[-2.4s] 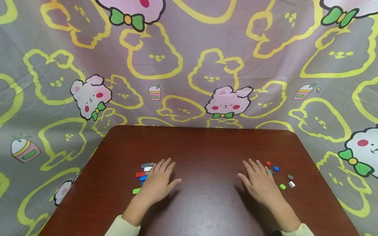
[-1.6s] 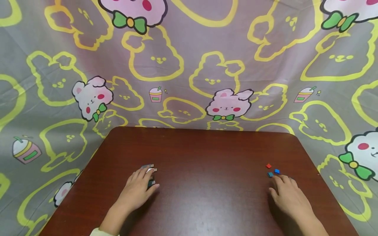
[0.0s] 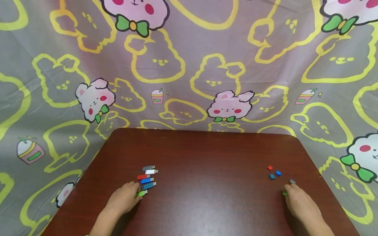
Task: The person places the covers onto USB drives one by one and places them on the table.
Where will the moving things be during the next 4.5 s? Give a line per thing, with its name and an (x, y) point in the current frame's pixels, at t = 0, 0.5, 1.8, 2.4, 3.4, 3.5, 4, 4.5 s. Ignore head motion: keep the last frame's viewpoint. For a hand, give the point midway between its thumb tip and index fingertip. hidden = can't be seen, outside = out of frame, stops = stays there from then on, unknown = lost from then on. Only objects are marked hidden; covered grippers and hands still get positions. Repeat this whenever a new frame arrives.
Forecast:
green USB drive: (141, 193) (142, 193) (179, 186) (186, 185) (202, 185) (202, 185) (205, 185) (208, 186)
green USB cap: (285, 193) (284, 191) (263, 183) (252, 183) (234, 183) (232, 183) (226, 184) (222, 185)
left hand: (139, 198) (140, 197) (180, 188) (188, 187) (202, 187) (203, 186) (206, 187) (210, 187)
right hand: (285, 196) (282, 192) (261, 183) (252, 183) (233, 184) (231, 184) (225, 185) (222, 186)

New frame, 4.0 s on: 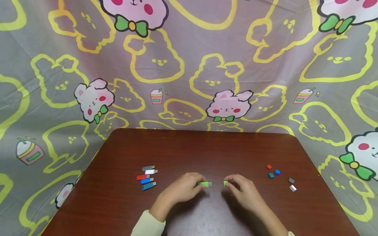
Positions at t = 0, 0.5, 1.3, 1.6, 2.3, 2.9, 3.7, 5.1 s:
green USB drive: (205, 184) (208, 185) (210, 186) (210, 186) (210, 185) (212, 185) (213, 185) (215, 196)
green USB cap: (226, 183) (221, 184) (220, 186) (220, 186) (220, 185) (219, 185) (218, 185) (221, 196)
left hand: (206, 186) (209, 186) (212, 188) (213, 187) (212, 187) (214, 187) (215, 187) (210, 201)
right hand: (225, 185) (221, 185) (219, 186) (219, 187) (218, 186) (218, 186) (216, 187) (220, 199)

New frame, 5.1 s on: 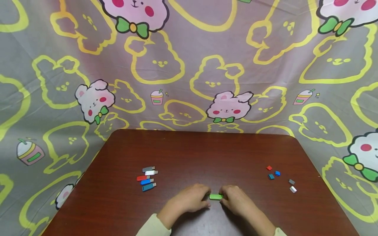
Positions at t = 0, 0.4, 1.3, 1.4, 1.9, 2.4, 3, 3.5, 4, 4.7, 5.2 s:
left hand: (210, 202) (205, 199) (183, 192) (181, 191) (167, 190) (159, 190) (156, 189) (152, 188) stops
right hand: (221, 200) (225, 198) (241, 192) (243, 191) (261, 186) (269, 181) stops

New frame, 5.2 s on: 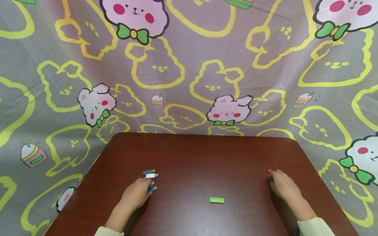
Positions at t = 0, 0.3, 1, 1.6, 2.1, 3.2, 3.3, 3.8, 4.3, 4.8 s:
teal USB drive: (152, 189) (153, 191) (166, 188) (174, 189) (186, 188) (201, 188) (202, 188) (208, 188) stops
teal USB cap: (270, 180) (269, 180) (255, 179) (248, 182) (237, 185) (222, 187) (221, 187) (218, 186) stops
left hand: (150, 192) (152, 194) (167, 192) (174, 192) (185, 190) (201, 190) (202, 189) (207, 189) stops
right hand: (271, 182) (270, 183) (253, 181) (246, 184) (235, 186) (221, 189) (220, 189) (217, 189) stops

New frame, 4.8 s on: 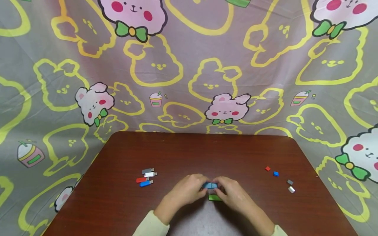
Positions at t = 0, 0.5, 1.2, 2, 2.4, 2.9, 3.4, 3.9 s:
left hand: (208, 186) (212, 186) (211, 187) (203, 189) (192, 186) (176, 185) (163, 186) (152, 187)
right hand: (213, 188) (214, 186) (219, 187) (220, 188) (233, 184) (249, 181) (264, 180) (275, 177)

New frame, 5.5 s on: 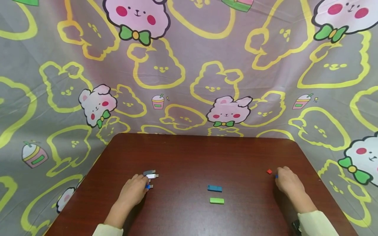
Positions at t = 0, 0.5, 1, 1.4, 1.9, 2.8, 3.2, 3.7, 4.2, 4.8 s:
blue USB drive: (147, 187) (147, 188) (151, 188) (159, 187) (169, 188) (182, 189) (189, 188) (197, 189) (200, 191) (207, 190)
blue USB cap: (276, 176) (276, 177) (276, 177) (268, 179) (257, 185) (246, 189) (235, 189) (226, 191) (222, 191) (219, 191)
left hand: (147, 189) (146, 190) (150, 190) (159, 190) (170, 189) (182, 190) (189, 190) (195, 192) (197, 193) (205, 193)
right hand: (279, 177) (279, 179) (275, 179) (266, 181) (255, 188) (244, 191) (234, 191) (224, 193) (220, 193) (216, 193)

